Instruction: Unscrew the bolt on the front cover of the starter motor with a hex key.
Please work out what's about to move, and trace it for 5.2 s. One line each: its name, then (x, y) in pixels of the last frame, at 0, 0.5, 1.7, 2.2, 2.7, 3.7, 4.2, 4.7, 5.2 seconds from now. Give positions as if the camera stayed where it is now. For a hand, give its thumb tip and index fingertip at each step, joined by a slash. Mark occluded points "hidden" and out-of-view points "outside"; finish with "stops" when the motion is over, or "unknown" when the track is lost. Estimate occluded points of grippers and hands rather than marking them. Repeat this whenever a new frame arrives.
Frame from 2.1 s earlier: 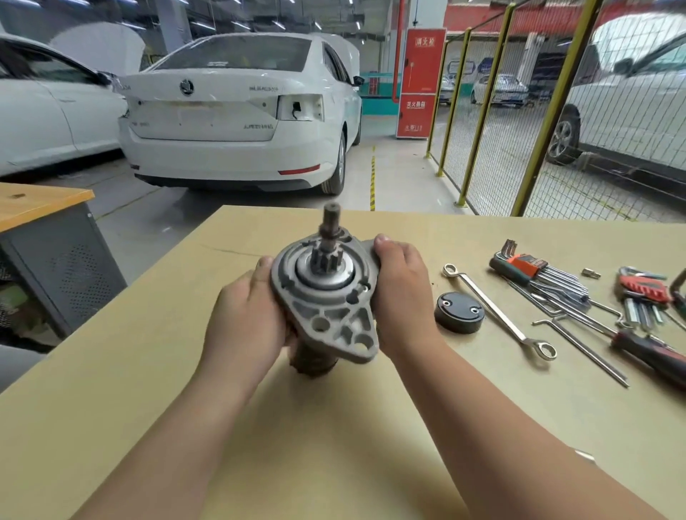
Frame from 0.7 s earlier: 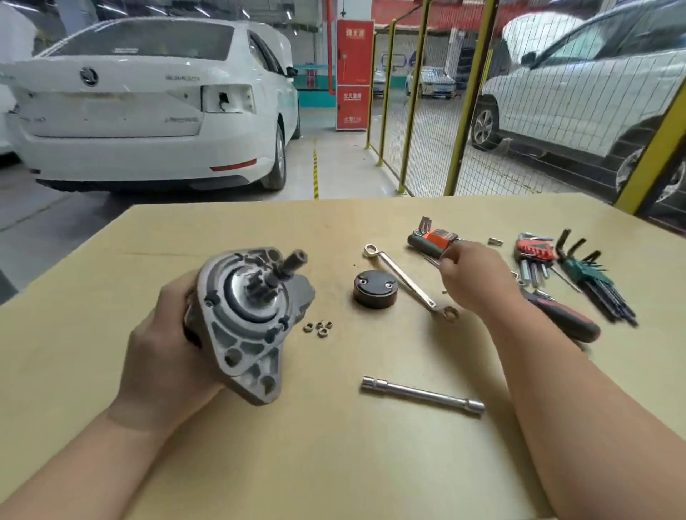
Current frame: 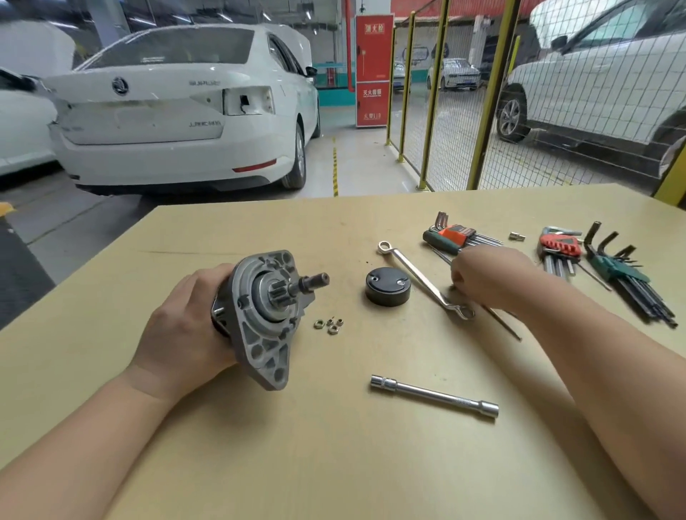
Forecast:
thin silver hex key: hidden (340, 212) (328, 270) (326, 270) (331, 266) (444, 269) (423, 269) stops
silver L-shaped hex key: (498, 321) (498, 321) (498, 321) (498, 321) (498, 321) (498, 321) (415, 228) (317, 243) (322, 250)
left hand: (253, 319)/(236, 266) (247, 311)/(232, 261) (254, 348)/(242, 274) (235, 255)/(244, 249) (312, 265)/(314, 277) (344, 260)/(341, 243) (263, 213)/(278, 223) (270, 238)/(287, 244) (268, 238)/(282, 247)
right hand: (466, 280)/(466, 288) (380, 191)/(371, 178) (362, 250)/(353, 260) (354, 252)/(343, 263) (344, 247)/(330, 258) (469, 271)/(490, 290) (424, 241)/(421, 255) (307, 247)/(316, 242) (307, 257)/(312, 257)

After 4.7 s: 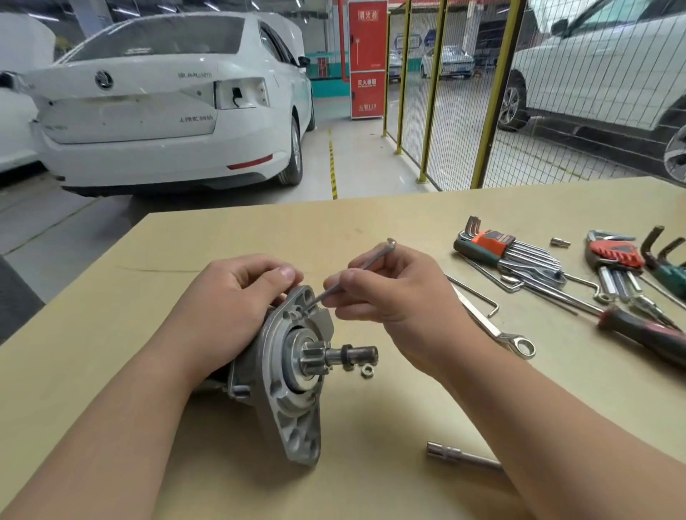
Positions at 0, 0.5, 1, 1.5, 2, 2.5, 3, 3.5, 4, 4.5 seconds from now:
starter motor: (268, 365) (269, 364) (269, 371) (268, 382) (274, 380) (268, 381) (250, 376) (263, 366) stops
silver L-shaped hex key: (352, 276) (366, 292) (359, 301) (354, 312) (349, 304) (338, 308) (314, 306) (305, 309) (302, 314) (300, 313)
left hand: (288, 266)/(310, 274) (286, 267)/(305, 278) (299, 286)/(323, 296) (326, 304)/(331, 327) (334, 296)/(337, 315) (330, 300)/(334, 308) (308, 273)/(314, 286) (265, 290)/(279, 319) (265, 291)/(283, 317) (266, 286)/(280, 318)
right hand: (337, 278)/(348, 271) (342, 296)/(351, 299) (333, 303)/(340, 306) (362, 287)/(380, 336) (358, 290)/(368, 309) (345, 301)/(349, 321) (335, 287)/(350, 301) (321, 295)/(344, 307) (332, 283)/(340, 296) (321, 292)/(331, 302)

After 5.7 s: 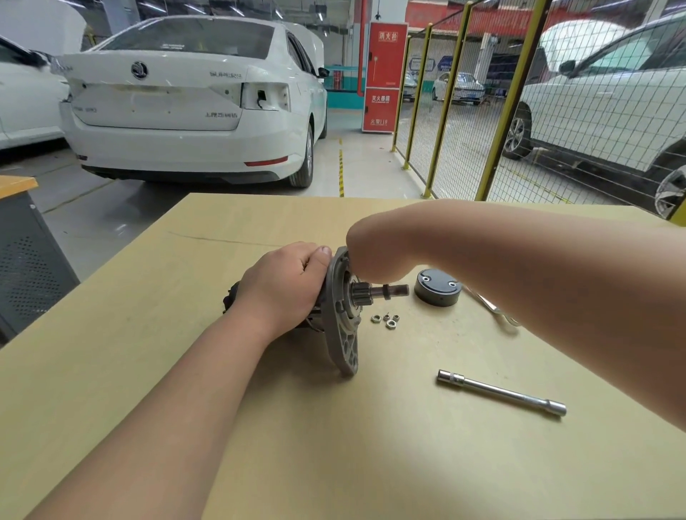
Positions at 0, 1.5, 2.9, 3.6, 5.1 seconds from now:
silver L-shaped hex key: hidden (356, 261) (358, 263) (364, 261) (342, 306)
left hand: (323, 244)/(326, 277) (324, 244)/(334, 262) (322, 241)/(321, 280) (321, 242)/(324, 276) (321, 292)/(332, 256)
right hand: (367, 253)/(381, 263) (377, 248)/(384, 251) (378, 245)/(385, 252) (382, 251)/(381, 261) (345, 300)/(373, 315)

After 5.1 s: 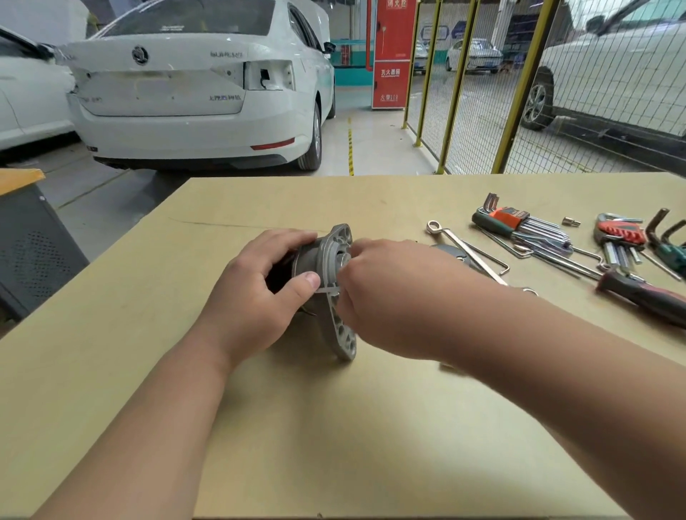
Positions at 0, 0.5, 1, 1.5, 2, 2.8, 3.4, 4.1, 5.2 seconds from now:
starter motor: (313, 274) (309, 275) (309, 276) (308, 275) (307, 275) (307, 282) (305, 287) (307, 286) (309, 282)
left hand: (310, 274)/(324, 236) (317, 279)/(323, 232) (320, 280)/(322, 234) (319, 280)/(322, 235) (324, 279)/(322, 235) (309, 272)/(322, 237) (288, 265)/(317, 238) (286, 261)/(310, 240) (297, 275)/(310, 241)
right hand: (337, 282)/(365, 298) (345, 282)/(366, 295) (342, 267)/(362, 269) (358, 273)/(375, 284) (341, 270)/(349, 273) (350, 273)/(357, 264) (352, 268)/(366, 273) (354, 276)/(378, 281) (366, 271)/(387, 289)

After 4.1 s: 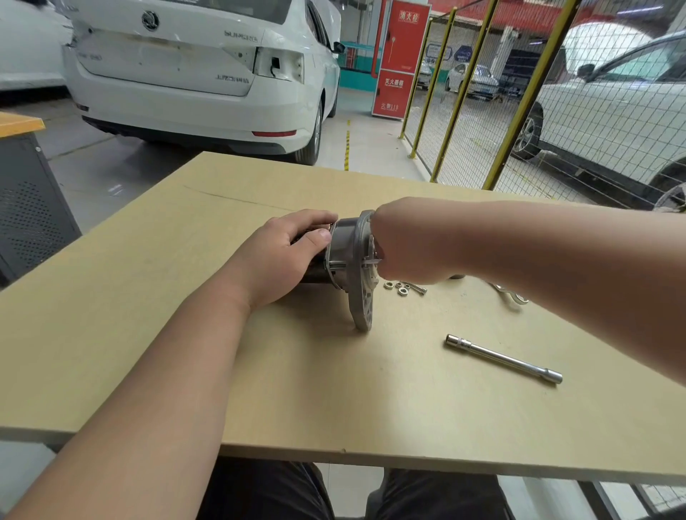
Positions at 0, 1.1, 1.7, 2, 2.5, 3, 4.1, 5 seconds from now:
starter motor: (338, 259) (340, 256) (341, 257) (341, 258) (340, 255) (342, 254) (342, 260) (336, 246)
silver L-shaped hex key: (373, 261) (377, 262) (377, 260) (377, 260) (393, 238) (395, 254) hidden (394, 257)
left hand: (326, 234)/(343, 220) (330, 249)/(345, 219) (335, 252)/(345, 218) (335, 252)/(344, 217) (340, 257)/(343, 219) (341, 254)/(344, 221) (346, 297)/(344, 220) (332, 282)/(344, 223)
right hand: (384, 255)/(407, 260) (398, 250)/(421, 265) (383, 265)/(408, 266) (386, 242)/(409, 249) (361, 257)/(376, 266) (368, 261)/(372, 275) (461, 266)/(468, 281) (410, 250)/(427, 271)

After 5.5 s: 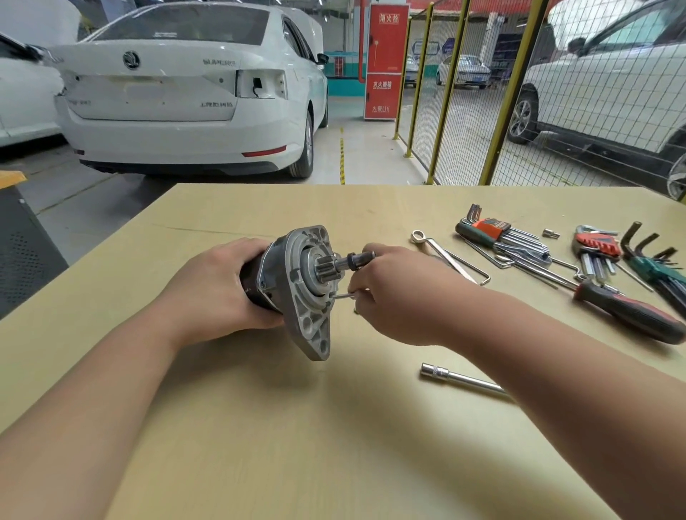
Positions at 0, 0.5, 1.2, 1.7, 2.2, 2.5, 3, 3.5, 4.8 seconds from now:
starter motor: (287, 283) (287, 277) (283, 273) (293, 266) (305, 261) (312, 260) (312, 260) (306, 262) (290, 262)
silver L-shaped hex key: (345, 296) (341, 288) (325, 226) (330, 222) (340, 222) (347, 227) (345, 224) (338, 230) (335, 190)
left hand: (291, 322)/(297, 254) (289, 320)/(296, 260) (270, 293)/(293, 256) (303, 288)/(283, 233) (311, 276)/(303, 238) (316, 275)/(313, 237) (319, 276)/(316, 236) (307, 281)/(306, 238) (308, 242)/(257, 206)
right hand: (356, 285)/(362, 305) (343, 271)/(350, 282) (328, 205)/(331, 217) (332, 195)/(342, 210) (341, 202)/(360, 215) (372, 205)/(385, 209) (370, 205)/(370, 212) (337, 220)/(352, 241) (393, 115)/(368, 105)

